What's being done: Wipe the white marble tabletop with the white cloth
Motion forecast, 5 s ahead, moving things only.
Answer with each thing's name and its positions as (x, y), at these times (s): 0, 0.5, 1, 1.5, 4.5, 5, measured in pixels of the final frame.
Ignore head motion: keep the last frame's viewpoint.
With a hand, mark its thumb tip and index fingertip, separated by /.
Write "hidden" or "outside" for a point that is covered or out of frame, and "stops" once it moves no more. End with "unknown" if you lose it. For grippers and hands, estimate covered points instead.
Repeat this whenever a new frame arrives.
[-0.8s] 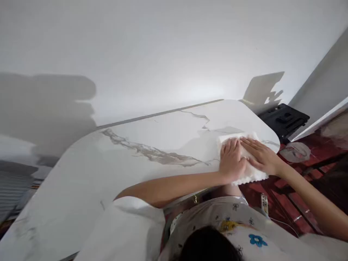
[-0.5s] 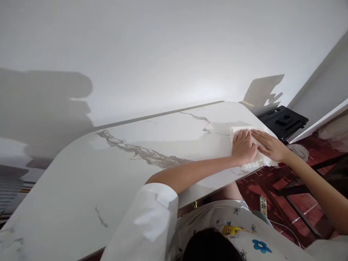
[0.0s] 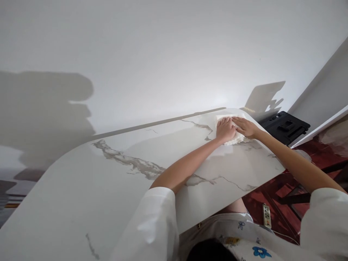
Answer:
white cloth with scalloped edge: (231, 129) (220, 117) (235, 130) (263, 150) (214, 134) (214, 134)
left hand: (232, 124)/(232, 118) (221, 112)/(221, 108) (239, 126)/(238, 119) (268, 147)/(266, 137) unknown
right hand: (234, 128)/(229, 119) (221, 114)/(218, 109) (240, 128)/(235, 119) (269, 151)/(263, 137) unknown

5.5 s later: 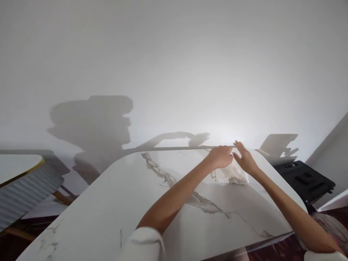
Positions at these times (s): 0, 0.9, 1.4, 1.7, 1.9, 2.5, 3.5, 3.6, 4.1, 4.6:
white cloth with scalloped edge: (230, 169) (60, 243) (125, 168) (139, 159) (155, 158) (119, 198) (153, 171) (155, 166) (168, 158) (162, 181)
left hand: (225, 156)/(228, 152) (52, 221)/(75, 201) (119, 158)/(126, 153) (137, 150)/(144, 147) (147, 149)/(152, 146) (114, 187)/(126, 173) (145, 163)/(150, 157) (146, 159)/(152, 154) (164, 150)/(168, 148) (157, 173)/(163, 164)
right hand: (234, 149)/(233, 139) (35, 246)/(65, 208) (114, 164)/(121, 155) (136, 155)/(139, 148) (148, 153)/(153, 146) (111, 194)/(123, 174) (149, 165)/(151, 157) (151, 160)/(152, 153) (169, 151)/(169, 146) (160, 175)/(163, 164)

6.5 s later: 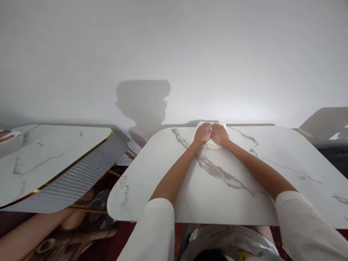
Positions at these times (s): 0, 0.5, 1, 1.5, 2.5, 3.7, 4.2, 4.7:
white cloth with scalloped edge: (211, 135) (198, 165) (203, 209) (214, 160) (226, 145) (248, 172) (228, 138) (242, 138)
left hand: (209, 129)/(211, 125) (196, 157)/(200, 148) (198, 198)/(199, 176) (213, 152)/(213, 143) (225, 141)/(227, 134) (245, 162)/(244, 150) (227, 133)/(228, 127) (243, 134)/(243, 127)
right hand: (212, 131)/(212, 125) (199, 160)/(200, 148) (203, 200)/(198, 183) (218, 153)/(215, 144) (230, 143)/(229, 135) (252, 164)/(246, 153) (232, 134)/(228, 129) (247, 134)/(243, 129)

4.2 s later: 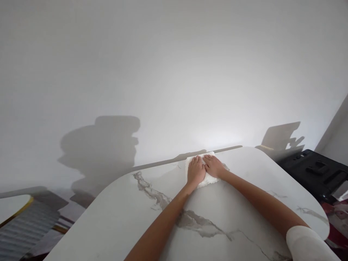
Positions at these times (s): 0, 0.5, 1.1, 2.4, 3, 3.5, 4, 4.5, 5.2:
white cloth with scalloped edge: (203, 170) (216, 166) (247, 237) (219, 158) (237, 179) (274, 228) (239, 174) (224, 159) (258, 191)
left hand: (201, 164)/(201, 157) (216, 162)/(216, 155) (239, 234)/(233, 199) (220, 153)/(219, 150) (238, 174)/(236, 164) (274, 221)/(261, 193) (238, 168)/(234, 158) (226, 155)/(222, 149) (260, 188)/(251, 171)
right hand: (206, 164)/(202, 159) (220, 161)/(216, 156) (247, 224)/(234, 205) (223, 152)/(219, 149) (241, 174)/(236, 165) (277, 215)/(263, 197) (241, 167)/(237, 160) (228, 154)/(224, 149) (263, 185)/(254, 173)

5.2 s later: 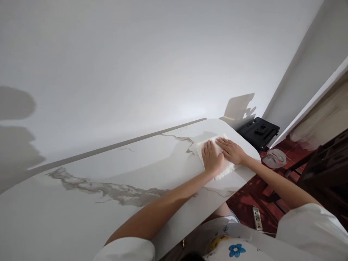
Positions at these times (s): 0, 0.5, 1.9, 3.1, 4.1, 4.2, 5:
white cloth with scalloped edge: (217, 156) (240, 156) (98, 164) outside (67, 178) (83, 169) (36, 254)
left hand: (218, 153)/(212, 141) (242, 151)/(234, 140) (92, 156)/(98, 147) outside (59, 171)/(66, 160) (74, 163)/(80, 153) (25, 242)/(38, 213)
right hand: (221, 150)/(215, 142) (243, 150)/(236, 142) (94, 159)/(101, 152) outside (62, 172)/(65, 160) (78, 164)/(80, 154) (19, 256)/(41, 215)

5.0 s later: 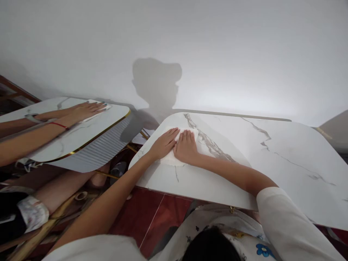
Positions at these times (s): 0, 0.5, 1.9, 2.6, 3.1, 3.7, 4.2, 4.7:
white cloth with scalloped edge: (177, 148) (183, 170) (220, 122) (207, 157) (217, 181) (218, 137) (220, 120) (237, 127)
left hand: (176, 140)/(180, 131) (183, 161)/(185, 147) (219, 118)/(221, 113) (205, 150)/(209, 139) (216, 173)/(218, 154) (217, 132)/(219, 124) (222, 116)/(223, 112) (238, 122)/(239, 116)
right hand: (175, 144)/(183, 132) (185, 168)/(187, 150) (221, 120)/(222, 114) (207, 155)/(210, 142) (221, 179)/(219, 160) (220, 135)/(220, 126) (222, 118)/(223, 112) (239, 125)/(239, 117)

